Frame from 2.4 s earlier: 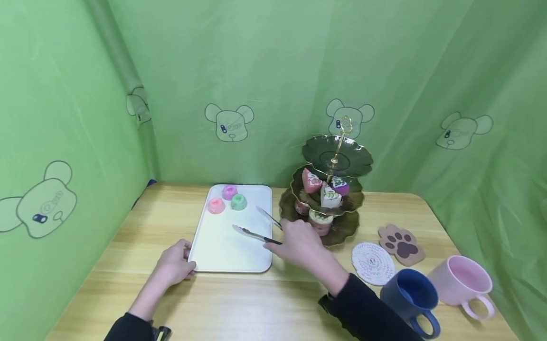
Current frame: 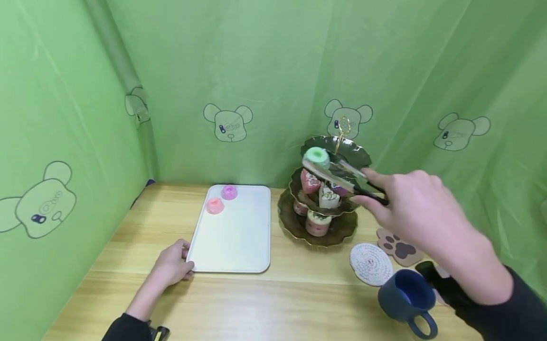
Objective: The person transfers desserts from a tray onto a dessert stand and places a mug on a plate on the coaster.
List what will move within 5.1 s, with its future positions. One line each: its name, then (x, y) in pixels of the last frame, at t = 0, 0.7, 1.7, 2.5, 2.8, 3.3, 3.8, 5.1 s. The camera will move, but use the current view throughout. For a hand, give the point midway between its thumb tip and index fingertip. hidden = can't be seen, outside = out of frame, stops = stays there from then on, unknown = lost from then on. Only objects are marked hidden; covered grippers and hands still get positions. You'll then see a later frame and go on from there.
metal tongs with black handle: (346, 179) (370, 165) (372, 167) (273, 196) (253, 208) (247, 215) (238, 202) (252, 200)
green round dessert: (316, 158) (347, 154) stops
right hand: (359, 186) (380, 172) (384, 171) (289, 204) (268, 219) (258, 225) (247, 212) (262, 212)

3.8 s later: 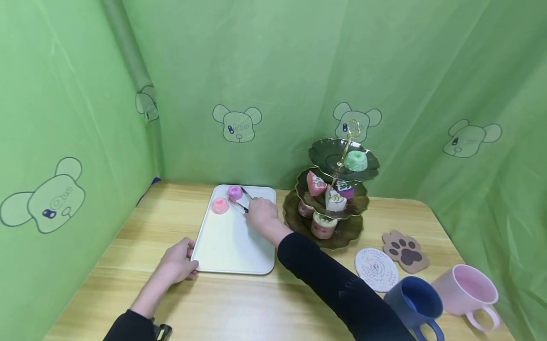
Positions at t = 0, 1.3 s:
metal tongs with black handle: (244, 202) (258, 201)
right hand: (253, 212) (269, 213)

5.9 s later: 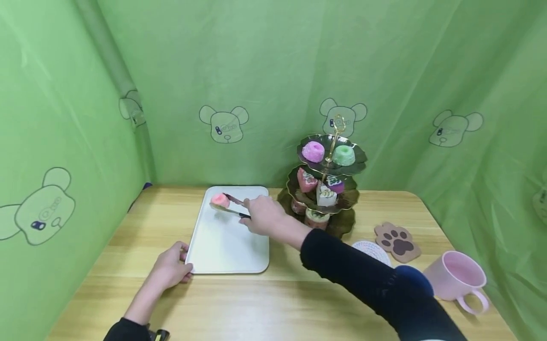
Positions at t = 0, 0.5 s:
metal tongs with black handle: (236, 207) (284, 197)
pink round dessert: (220, 201) (259, 184)
right hand: (246, 214) (296, 209)

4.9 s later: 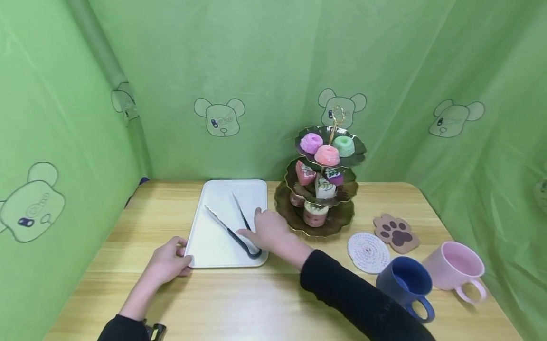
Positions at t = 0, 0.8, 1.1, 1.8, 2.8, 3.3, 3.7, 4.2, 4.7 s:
round white woven coaster: (368, 253) (368, 253) (368, 253) (370, 252) (313, 244) (295, 259) (302, 270) (300, 278) (299, 279)
left hand: (192, 251) (222, 227) (245, 230) (262, 239) (284, 248) (277, 257) (285, 272) (286, 284) (284, 278)
right hand: (253, 223) (359, 234) (366, 234) (368, 241) (330, 233) (312, 247) (316, 259) (315, 269) (313, 270)

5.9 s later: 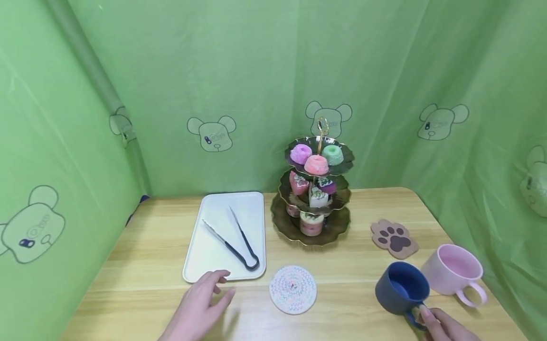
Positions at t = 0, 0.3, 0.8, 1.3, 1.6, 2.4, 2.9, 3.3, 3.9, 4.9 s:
dark blue mug: (401, 286) (401, 287) (340, 268) (299, 273) (294, 273) stops
brown paw-shaped coaster: (394, 239) (394, 239) (394, 239) (394, 239) (394, 239) (394, 239) (394, 239) (392, 242) (393, 240) (361, 251)
left hand: (236, 282) (235, 283) (236, 281) (236, 281) (238, 282) (245, 275) (267, 261) (285, 240) (275, 238) unknown

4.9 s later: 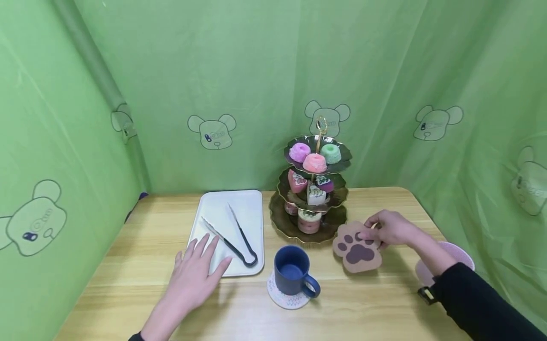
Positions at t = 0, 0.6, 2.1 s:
brown paw-shaped coaster: (357, 247) (349, 276) (349, 280)
right hand: (364, 237) (358, 266) unknown

